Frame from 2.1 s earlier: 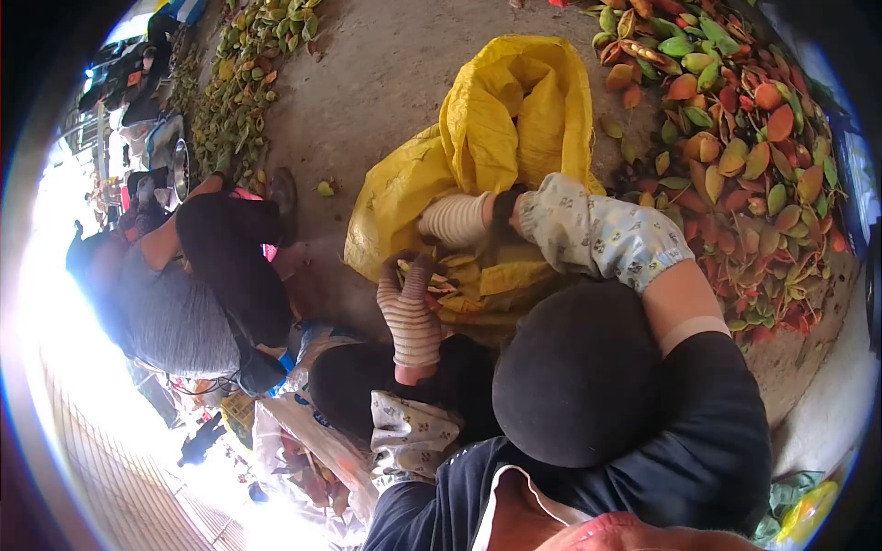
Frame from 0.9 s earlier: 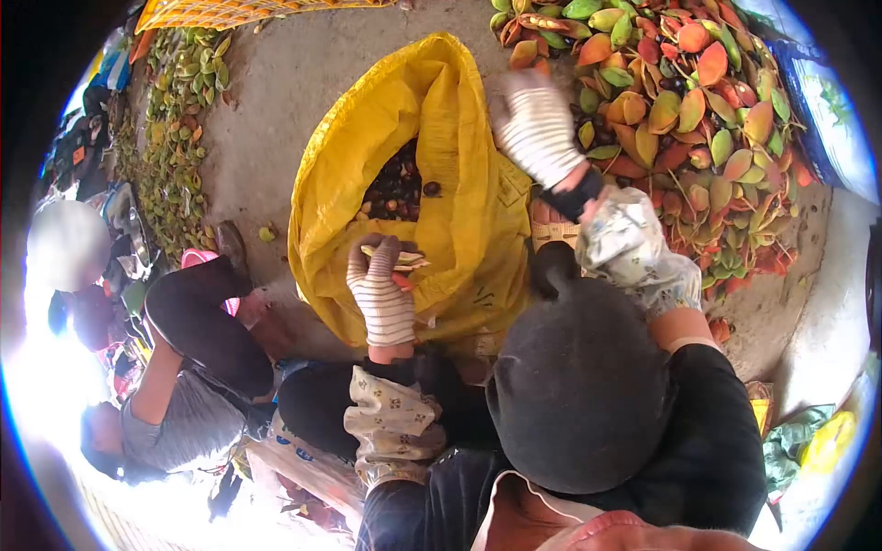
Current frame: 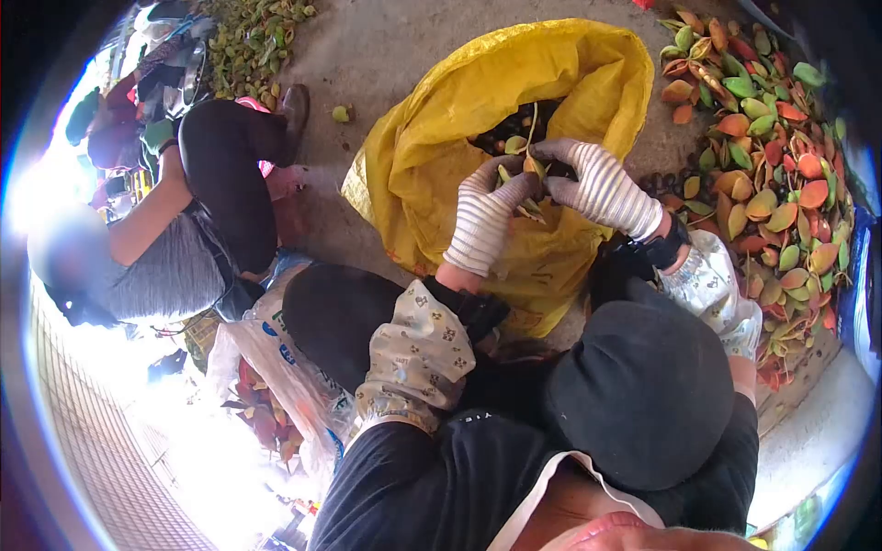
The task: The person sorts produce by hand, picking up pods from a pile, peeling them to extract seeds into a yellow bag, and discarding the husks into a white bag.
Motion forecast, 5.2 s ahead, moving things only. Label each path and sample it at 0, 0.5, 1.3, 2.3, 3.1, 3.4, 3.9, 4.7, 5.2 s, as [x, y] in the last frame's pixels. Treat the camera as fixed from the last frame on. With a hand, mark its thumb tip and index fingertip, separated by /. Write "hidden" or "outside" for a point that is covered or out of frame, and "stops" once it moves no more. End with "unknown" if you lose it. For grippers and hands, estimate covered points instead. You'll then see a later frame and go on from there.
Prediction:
bunch of empty pod husks: [526, 207] [492, 186] [514, 202] [505, 202] [500, 199] [515, 197] [504, 199] hidden hidden
yellow-green pods on a stem: [529, 160] [505, 152] [512, 149] [505, 171] [504, 166] [511, 162] [510, 166] hidden hidden
left hand: [532, 175]/[534, 164] [512, 178]/[509, 170] [509, 181]/[512, 164] [509, 176]/[509, 159] [493, 167]/[493, 156] [513, 171]/[507, 163] [502, 165]/[497, 166] [221, 433]/[213, 427] [232, 420]/[215, 409]
right hand: [550, 183]/[536, 154] [522, 189]/[510, 166] [532, 139]/[519, 118] [532, 177]/[522, 160] [517, 168]/[507, 146] [518, 160]/[517, 148] [514, 169]/[507, 167] [718, 204]/[721, 185] [698, 191]/[706, 176]

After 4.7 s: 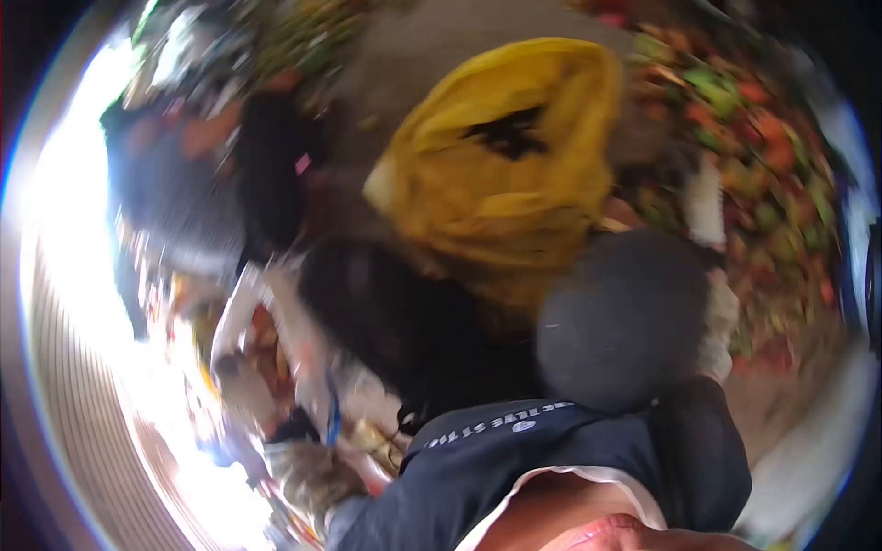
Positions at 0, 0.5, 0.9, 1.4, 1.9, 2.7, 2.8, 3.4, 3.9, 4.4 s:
left hand: [223, 352]/[217, 349] [238, 336]/[224, 325] [475, 192]/[482, 157] [584, 199]/[586, 190] [521, 195]/[522, 179] [161, 398]/[159, 380] [151, 405]/[149, 389] [167, 175]/[183, 149] [629, 162]/[633, 159] [574, 142]/[574, 140]
right hand: [676, 162]/[677, 146] [666, 164]/[674, 153] [639, 176]/[636, 167] [654, 163]/[652, 150] [667, 163]/[674, 138] [743, 396]/[750, 297] [696, 438]/[689, 342] [726, 212]/[548, 88] [627, 78]/[628, 74] [605, 136]/[614, 135]

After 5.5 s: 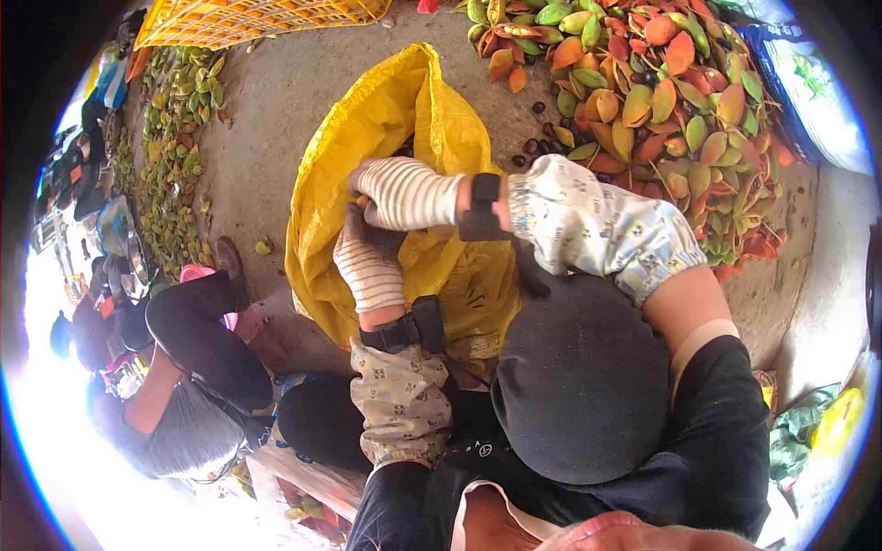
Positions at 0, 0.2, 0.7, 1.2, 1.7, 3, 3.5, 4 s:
small green pod: hidden hidden hidden hidden hidden hidden [429, 181] [393, 197]
left hand: [364, 213]/[368, 192] [374, 219]/[383, 193] [388, 216]/[398, 193] [395, 202]/[397, 207] [382, 197]/[393, 209] [495, 201]/[502, 184] [415, 188]/[424, 184] [397, 196]/[404, 189]
right hand: [371, 207]/[369, 197] [383, 220]/[382, 207] [398, 216]/[394, 205] [402, 211]/[391, 202] [400, 219]/[393, 207] [561, 144]/[561, 131] [439, 195]/[420, 165] [412, 207]/[393, 187]

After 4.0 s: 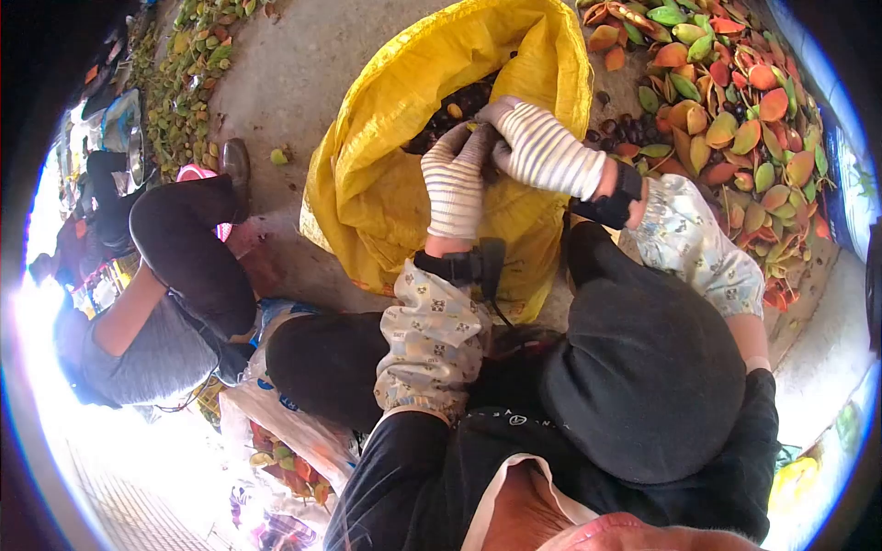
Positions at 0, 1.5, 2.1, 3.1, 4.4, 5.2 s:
small green pod: [477, 128] hidden [499, 159] hidden hidden hidden
large orange pod: hidden [729, 134] [690, 118] [482, 155] [441, 143] [430, 150]
left hand: [485, 128]/[489, 125] [446, 136]/[443, 133] [499, 123]/[498, 120] [452, 127]/[462, 119] [409, 131]/[420, 125] [405, 135]/[408, 131]
right hand: [495, 145]/[480, 117] [497, 115]/[500, 110] [704, 114]/[711, 103] [462, 125]/[465, 121] [456, 148]/[450, 131] [455, 167]/[432, 137]

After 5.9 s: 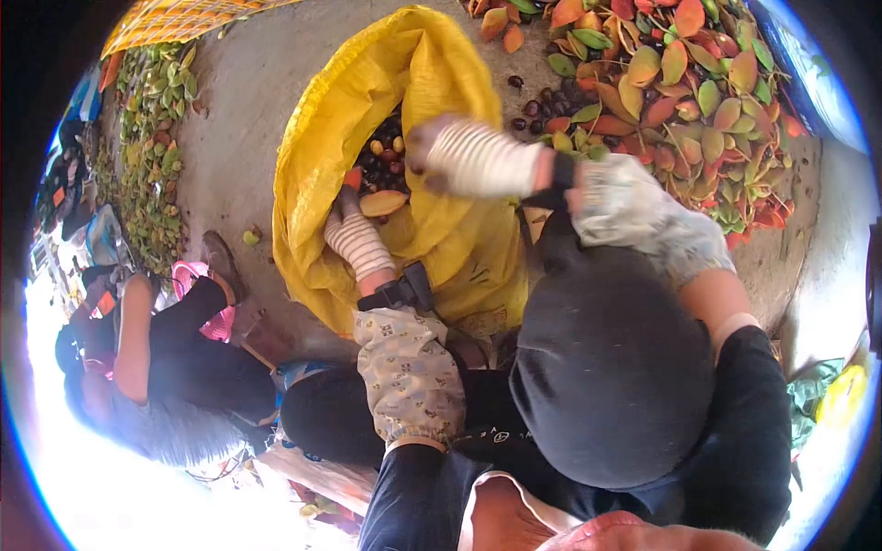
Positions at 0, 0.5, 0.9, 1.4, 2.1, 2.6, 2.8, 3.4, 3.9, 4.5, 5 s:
large orange pod: [375, 197] [373, 184] [295, 226] [307, 492] hidden hidden hidden hidden hidden hidden hidden
split orange-yellow pod: hidden hidden [575, 38] [438, 102] [367, 200] [368, 196] [363, 190] [370, 212] [427, 206] [399, 220] [405, 222]
yellow-green pod: hidden hidden hidden hidden hidden hidden hidden hidden [628, 76] [361, 180] [380, 174]
left hand: [341, 183]/[349, 182] [340, 174]/[352, 172] [251, 254]/[264, 250] [294, 511]/[289, 515] [335, 190]/[352, 167] [353, 183]/[351, 185] [356, 193]/[356, 181] [335, 190]/[341, 186] [408, 162]/[414, 157] [365, 182]/[376, 168] [369, 187]/[372, 171]
right hand: [443, 167]/[434, 154] [641, 68]/[635, 47] [587, 33]/[586, 13] [450, 92]/[433, 68] [382, 194]/[372, 179] [377, 201]/[365, 180] [396, 220]/[367, 208] [445, 169]/[447, 157] [616, 89]/[628, 61] [387, 181]/[367, 171] [395, 175]/[374, 153]

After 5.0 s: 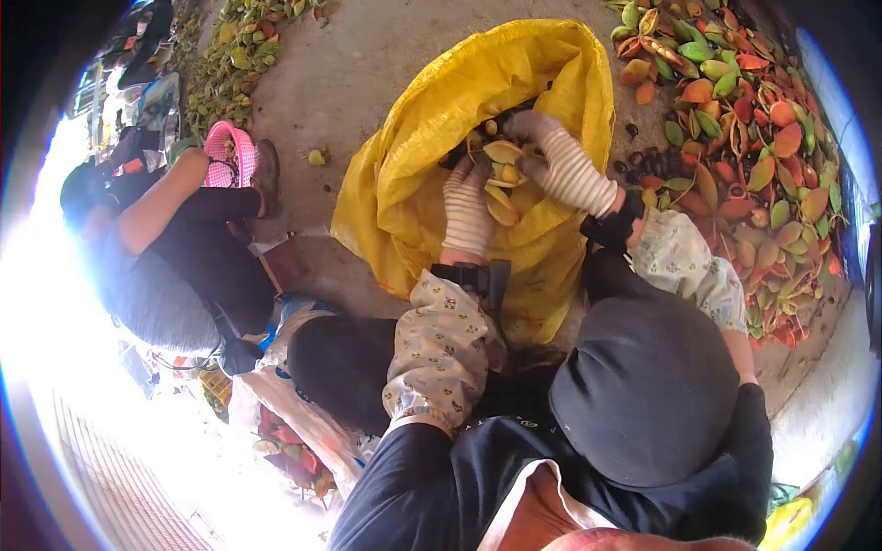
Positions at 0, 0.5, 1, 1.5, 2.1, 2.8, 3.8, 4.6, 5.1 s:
split orange-yellow pod: [502, 207] [493, 200] [518, 201] [511, 208] [501, 194] hidden [290, 430] hidden hidden
yellow-green pod: [502, 153] [496, 166] [526, 180] [521, 190] [501, 177] hidden [253, 403] hidden hidden
slim red-orange pod: hidden hidden [528, 124] [506, 146] [489, 149] [483, 141] [224, 417] hidden hidden
left hand: [485, 159]/[490, 147] [475, 155]/[482, 156] [503, 158]/[513, 153] [520, 164]/[509, 148] [489, 155]/[489, 154] [492, 152]/[490, 146] [241, 420]/[236, 408] [672, 219]/[672, 185] [654, 216]/[652, 211]
right hand: [517, 161]/[508, 132] [528, 177]/[522, 158] [527, 127]/[527, 117] [510, 138]/[518, 140] [499, 162]/[500, 149] [499, 176]/[493, 151] [560, 132]/[559, 126] [694, 159]/[702, 141] [710, 194]/[719, 172]

